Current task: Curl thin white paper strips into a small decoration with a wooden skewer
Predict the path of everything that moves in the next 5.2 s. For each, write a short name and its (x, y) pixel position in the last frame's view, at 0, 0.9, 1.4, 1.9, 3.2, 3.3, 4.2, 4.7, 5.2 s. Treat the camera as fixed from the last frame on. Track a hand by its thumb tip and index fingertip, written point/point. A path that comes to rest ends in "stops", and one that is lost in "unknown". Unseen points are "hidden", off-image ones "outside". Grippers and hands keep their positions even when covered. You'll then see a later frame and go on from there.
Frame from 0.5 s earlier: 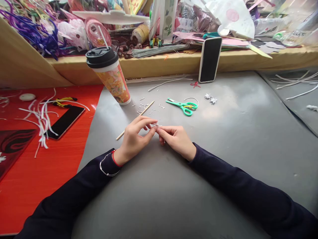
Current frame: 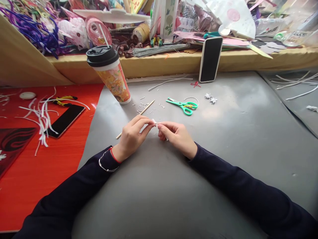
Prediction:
bundle of white paper strips: (156, 124) (167, 140) (161, 124) (159, 119) (156, 125) (157, 124) (151, 146) (160, 123) (161, 131)
left hand: (152, 126)/(154, 124) (154, 135)/(157, 135) (158, 126)/(156, 133) (157, 127)/(152, 132) (160, 129)/(160, 122) (158, 127)/(158, 121) (142, 118)/(145, 115) (148, 117)/(155, 116) (158, 128)/(159, 129)
right hand: (159, 126)/(155, 129) (159, 127)/(162, 135) (160, 124)/(166, 132) (161, 125)/(170, 132) (163, 116)/(160, 129) (165, 115)/(163, 129) (151, 152)/(155, 142) (162, 126)/(162, 129) (157, 130)/(159, 136)

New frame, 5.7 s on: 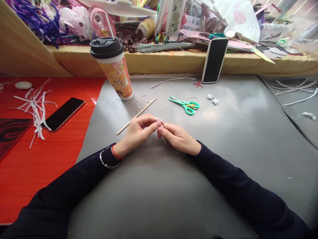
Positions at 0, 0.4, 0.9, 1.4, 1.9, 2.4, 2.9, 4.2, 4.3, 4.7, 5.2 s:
bundle of white paper strips: (161, 127) (157, 123) (159, 126) (159, 126) (160, 122) (158, 129) (158, 124) (155, 117) stops
left hand: (161, 124)/(161, 127) (159, 124)/(159, 124) (160, 124)/(159, 126) (160, 122)/(162, 126) (159, 122)/(159, 124) (160, 123)/(160, 128) (160, 122)/(159, 123) (158, 121)/(161, 116) (159, 124)/(161, 117) (156, 119)/(151, 121) (157, 126)/(151, 129)
right hand: (159, 129)/(161, 138) (160, 128)/(161, 138) (159, 129)/(157, 138) (160, 127)/(161, 137) (161, 123)/(159, 129) (163, 122)/(163, 124) (162, 124)/(162, 117) (161, 128)/(160, 128) (162, 126)/(162, 127) (162, 124)/(163, 124) (161, 126)/(163, 129)

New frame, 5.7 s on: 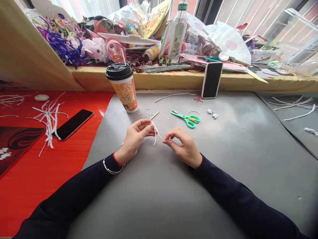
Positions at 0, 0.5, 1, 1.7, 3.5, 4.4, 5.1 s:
bundle of white paper strips: (156, 131) (163, 140) (162, 142) (159, 133) (145, 132) (179, 130) (180, 133)
wooden skewer: (153, 117) (153, 117) (153, 117) (153, 117) (149, 117) (222, 99) (209, 111)
left hand: (154, 125)/(152, 122) (164, 140)/(163, 134) (164, 140)/(162, 136) (156, 132)/(151, 127) (145, 118)/(146, 127) (176, 120)/(181, 124) (181, 125)/(182, 127)
right hand: (164, 141)/(166, 143) (165, 138)/(163, 134) (166, 136)/(165, 136) (168, 135)/(165, 132) (160, 114)/(154, 117) (190, 117)/(191, 113) (187, 119)/(187, 120)

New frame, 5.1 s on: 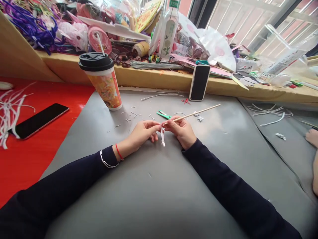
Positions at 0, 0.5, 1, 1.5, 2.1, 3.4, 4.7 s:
bundle of white paper strips: (162, 136) (158, 139) (159, 139) (159, 140) (160, 139) (162, 143) (161, 140)
wooden skewer: (191, 114) (206, 123) (210, 128) (214, 128) (210, 126) (198, 122) (201, 138)
left hand: (163, 127)/(165, 129) (163, 128)/(165, 132) (163, 130)/(164, 132) (163, 130)/(164, 135) (163, 131)/(164, 135) (162, 130)/(162, 137) (162, 129)/(161, 130)
right hand: (169, 121)/(170, 122) (166, 125)/(172, 127) (165, 128)/(172, 129) (165, 130)/(171, 129) (165, 128)/(171, 128) (165, 131)/(170, 129) (165, 131)/(170, 130)

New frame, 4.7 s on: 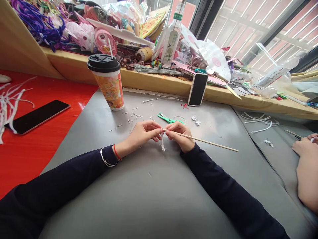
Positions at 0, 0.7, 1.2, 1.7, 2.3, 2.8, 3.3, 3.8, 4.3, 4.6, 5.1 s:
bundle of white paper strips: (162, 141) (161, 144) (160, 143) (159, 142) (159, 147) (158, 150) (162, 148) (161, 148) (159, 148) (159, 148) (156, 146)
wooden skewer: (200, 140) (198, 135) (202, 136) (209, 138) (214, 143) (219, 148) (210, 141) (210, 143) (216, 146) (216, 150) (209, 168)
left hand: (164, 130)/(163, 131) (164, 134)/(159, 128) (163, 133)/(162, 136) (163, 133)/(165, 138) (165, 138)/(165, 143) (165, 141)/(165, 146) (167, 137)/(167, 142) (167, 138)/(167, 142) (165, 139)/(165, 144) stops
right hand: (167, 133)/(171, 132) (166, 131)/(172, 133) (166, 132)/(173, 133) (167, 133)/(173, 134) (169, 139)/(173, 140) (170, 141)/(172, 145) (170, 137)/(177, 138) (170, 138)/(176, 138) (169, 140)/(172, 142) (168, 140)/(169, 142) (168, 141)/(164, 144)

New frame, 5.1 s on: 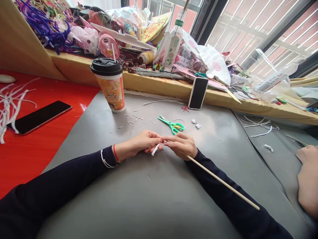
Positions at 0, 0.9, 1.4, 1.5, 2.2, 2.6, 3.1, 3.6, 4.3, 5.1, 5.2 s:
bundle of white paper strips: (156, 149) (156, 150) (155, 150) (154, 150) (156, 150) (160, 148) (161, 149) (159, 150) (158, 153) (165, 151) (162, 155)
wooden skewer: (209, 173) (213, 156) (214, 162) (215, 164) (219, 166) (213, 153) (213, 151) (214, 159) (217, 166) (204, 140) (205, 140)
left hand: (165, 141)/(164, 146) (166, 139)/(165, 143) (164, 141)/(163, 146) (164, 141)/(162, 147) (165, 142)/(165, 148) (167, 137)/(167, 143) (168, 139)/(168, 144) (167, 140)/(166, 147) (168, 145)/(165, 152) (166, 134)/(167, 144) (166, 137)/(165, 147)
right hand: (168, 144)/(164, 147) (167, 142)/(170, 144) (168, 143)/(167, 145) (168, 143)/(167, 146) (168, 144)/(169, 147) (170, 140)/(176, 142) (170, 139)/(176, 142) (170, 142)/(173, 146) (173, 148)/(173, 153) (172, 140)/(178, 141) (171, 142)/(177, 143)

